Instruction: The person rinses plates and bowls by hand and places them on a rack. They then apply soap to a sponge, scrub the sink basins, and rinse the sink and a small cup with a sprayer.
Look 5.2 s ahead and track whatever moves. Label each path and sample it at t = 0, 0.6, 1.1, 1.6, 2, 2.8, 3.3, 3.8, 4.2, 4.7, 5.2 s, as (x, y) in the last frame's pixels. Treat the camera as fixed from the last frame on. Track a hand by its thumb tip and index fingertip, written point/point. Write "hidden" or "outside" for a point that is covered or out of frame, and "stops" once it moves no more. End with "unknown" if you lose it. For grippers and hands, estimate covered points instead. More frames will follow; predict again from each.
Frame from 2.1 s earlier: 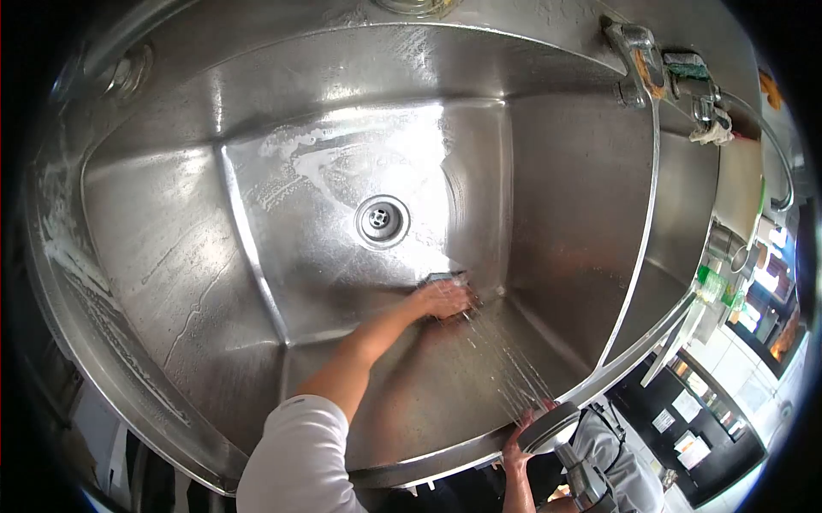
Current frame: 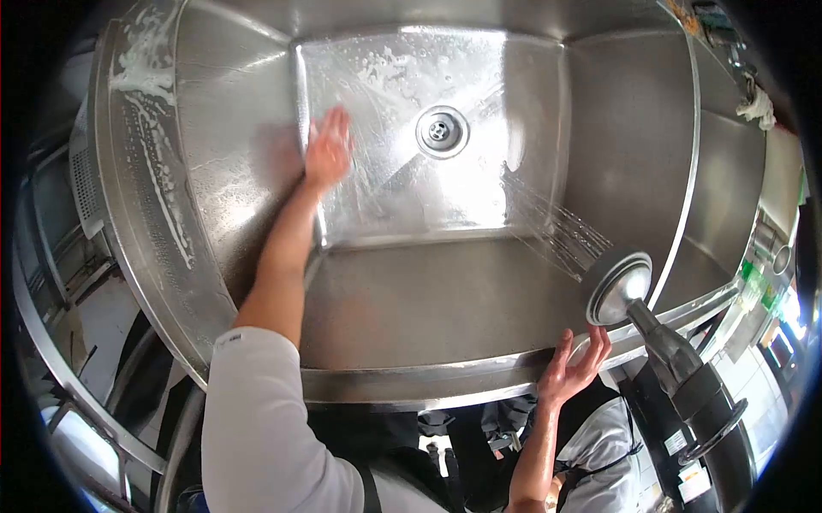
green and blue scouring sponge: (321, 139) (327, 234) (270, 132) hidden hidden (234, 184) (260, 173) (227, 246) (273, 97) (254, 71) (294, 121)
small white cup: (578, 351) (582, 354) (582, 360) (543, 363) (165, 291) (153, 225) (157, 224) (153, 224) (153, 215) stops
left hand: (329, 132)/(343, 110) (366, 238)/(340, 214) (298, 126)/(295, 116) (404, 323)/(405, 277) (144, 285)/(149, 258) (130, 218)/(146, 217) (136, 209)/(149, 214) (128, 215)/(146, 214) (130, 206)/(147, 205) stops
right hand: (568, 336)/(590, 327) (572, 338)/(595, 327) (575, 350)/(598, 339) (565, 352)/(553, 325) (219, 318)/(216, 257) (219, 170)/(230, 153) (249, 184)/(264, 154) (241, 256)/(214, 224) (270, 103)/(275, 86) (251, 66)/(258, 48) (285, 123)/(304, 100)

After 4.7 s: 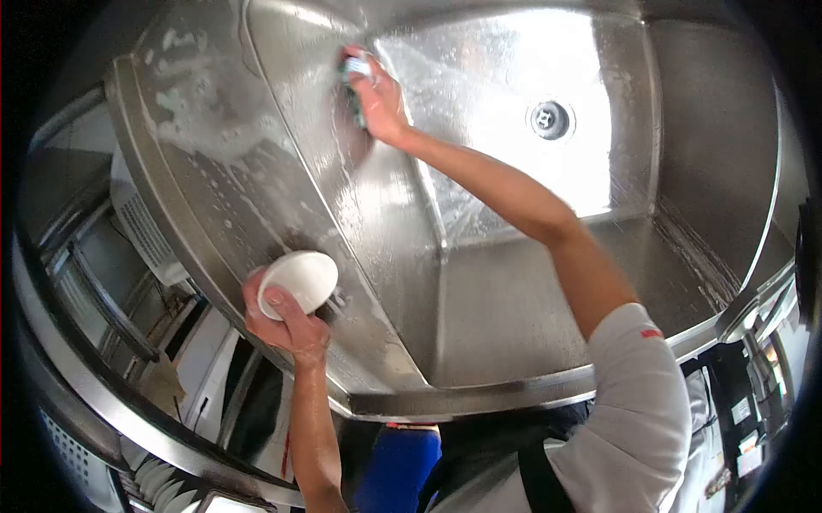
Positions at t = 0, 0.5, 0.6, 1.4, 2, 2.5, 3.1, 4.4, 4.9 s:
green and blue scouring sponge: (356, 82) (401, 127) (412, 176) (428, 273) (573, 291) (508, 264) (434, 235) (662, 282) (553, 358)
small white cup: (298, 283) (301, 279) (300, 277) (310, 273) (311, 272) (309, 262) (308, 269) (310, 257) (290, 248)
left hand: (268, 290)/(274, 269) (273, 285)/(277, 264) (268, 280)/(271, 259) (282, 278)/(278, 258) (293, 281)/(278, 256) (295, 274)/(269, 248) (289, 265)/(267, 247) (278, 267)/(261, 249) (270, 259)/(250, 248)
right hand: (353, 77)/(349, 53) (393, 132)/(405, 103) (410, 175)/(413, 149) (416, 249)/(415, 255) (568, 309)/(569, 289) (503, 264)/(491, 244) (433, 234)/(426, 220) (655, 288)/(652, 270) (553, 382)/(542, 352)

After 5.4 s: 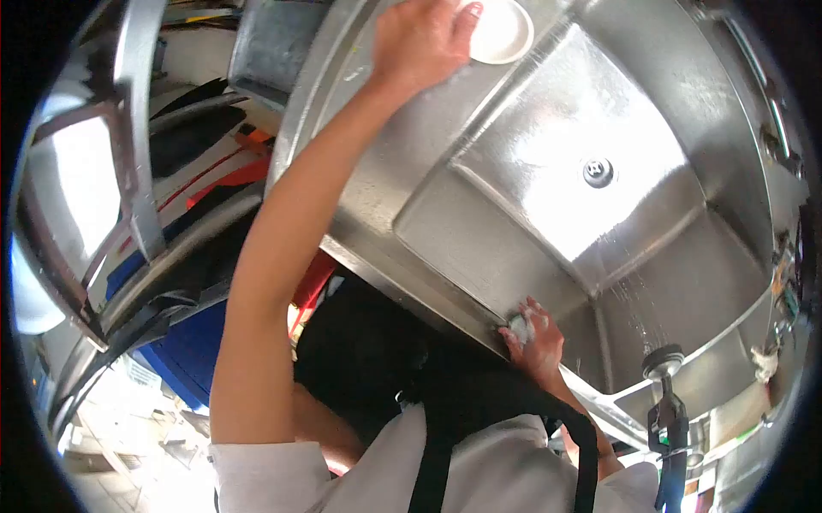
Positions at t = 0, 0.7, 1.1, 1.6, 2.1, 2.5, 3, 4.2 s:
green and blue scouring sponge: (520, 328) (436, 249) (345, 183) (593, 384) (448, 208) (465, 232) (475, 307) (483, 367)
small white cup: (496, 29) (494, 28) (496, 37) (490, 35) (488, 40) (475, 30) (459, 1) (461, 6)
left hand: (473, 15)/outside (478, 10)/(462, 4) (481, 10)/(468, 4) (480, 9)/(462, 11) (474, 15)/(453, 12) (454, 5)/outside outside (478, 368)/(519, 340)
right hand: (502, 333)/(521, 308) (409, 286)/(418, 226) (320, 226)/(310, 193) (581, 379)/(597, 373) (447, 216)/(465, 208) (456, 239)/(461, 227) (448, 318)/(482, 302) (639, 412)/(644, 400)

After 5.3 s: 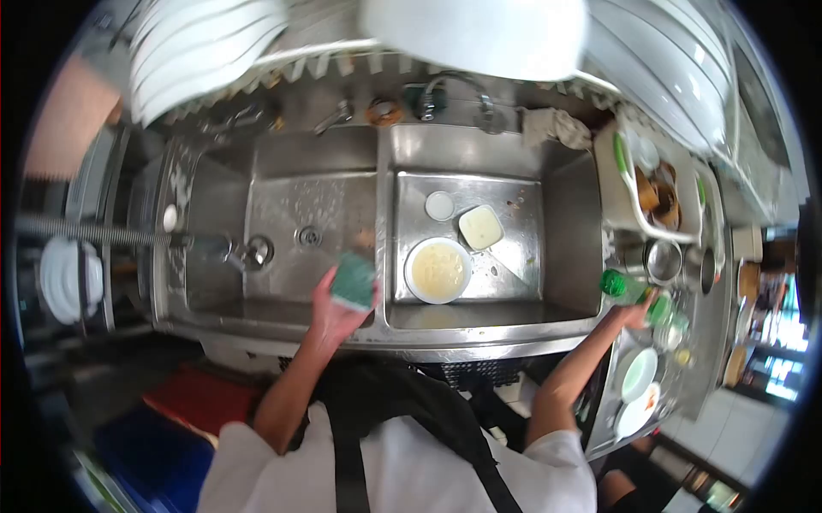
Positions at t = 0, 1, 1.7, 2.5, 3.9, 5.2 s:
green and blue scouring sponge: (353, 281) (332, 244) (369, 249) (323, 261) (379, 254) (381, 246)
green dish soap bottle: (642, 298) (447, 219) (477, 289) (648, 301) stops
left hand: (336, 266)/(362, 262) (320, 224)/(344, 223) (353, 225)/(382, 225) (311, 245)/(322, 243) (384, 230)/(382, 226) (385, 251)/(383, 240)
right hand: (654, 296)/(655, 298) (380, 241)/(351, 216) (450, 299)/(454, 264) (648, 289)/(662, 300) (513, 331)/(521, 328) (507, 323)/(514, 321)

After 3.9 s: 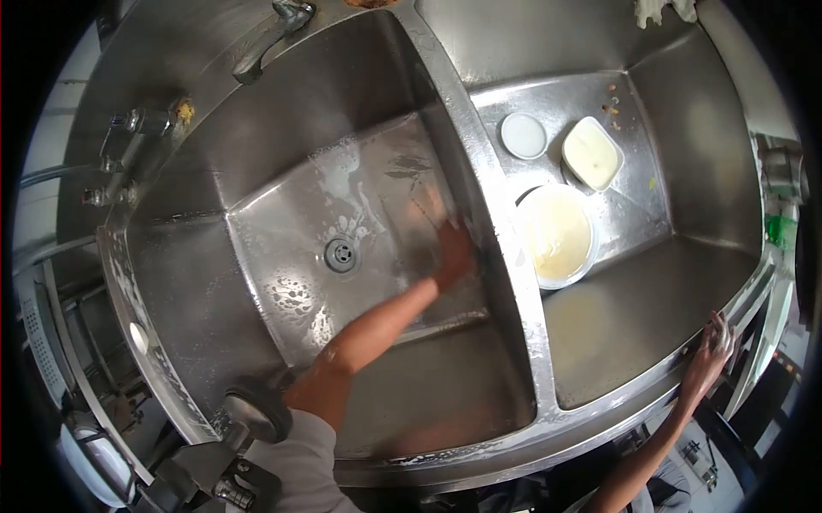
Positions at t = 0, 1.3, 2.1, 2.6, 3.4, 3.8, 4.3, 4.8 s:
green and blue scouring sponge: (462, 246) (463, 232) (483, 314) (542, 377) (398, 386) (201, 441) (156, 292) (209, 496)
left hand: (457, 204)/(448, 197) (473, 239)/(461, 220) (484, 295)/(487, 297) (541, 393)/(570, 372) (407, 390)/(402, 381) (204, 442)/(190, 415) (147, 295)/(156, 256) (190, 482)/(194, 466)
right hand: (712, 327)/(716, 316) (712, 322)/(713, 311) (710, 322)/(711, 314) (711, 322)/(714, 315) (683, 360)/(698, 341) (391, 461)/(383, 412) (357, 390)/(351, 359) (331, 271)/(304, 274)

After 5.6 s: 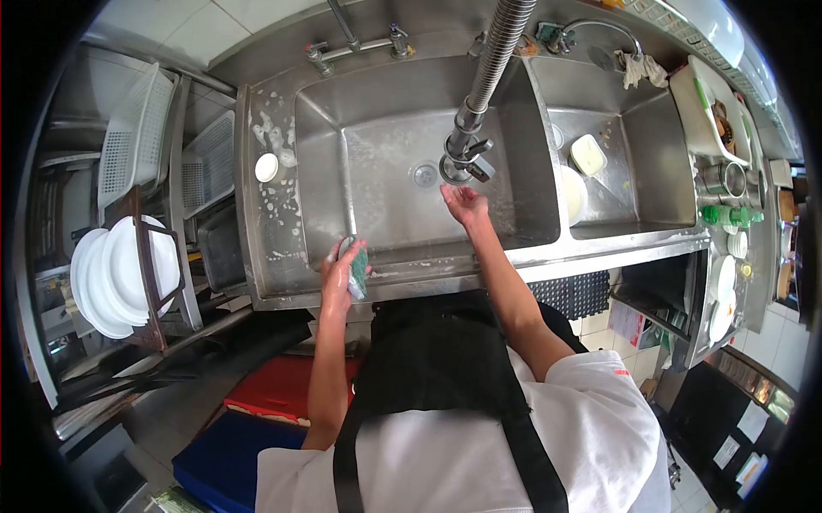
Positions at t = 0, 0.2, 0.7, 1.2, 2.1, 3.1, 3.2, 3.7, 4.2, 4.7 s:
green and blue scouring sponge: (357, 271) (355, 275) (347, 284) (359, 275) (307, 247) (379, 194) (358, 181) (388, 94) (477, 109) (442, 76)
left hand: (356, 242)/(356, 237) (353, 247)/(353, 242) (344, 254)/(345, 250) (359, 247)/(358, 242) (287, 229)/(310, 222) (271, 102)/(269, 90) (271, 101)/(270, 90) (274, 97)/(272, 87) (275, 96)/(272, 86) unknown
right hand: (469, 189)/(463, 184) (471, 191)/(463, 188) (461, 200)/(450, 211) (491, 511)/outside (260, 414)/(239, 404) (381, 201)/(389, 189) (366, 186)/(370, 174) (392, 91)/(403, 93) (467, 108)/(486, 114) (434, 71)/(450, 74)

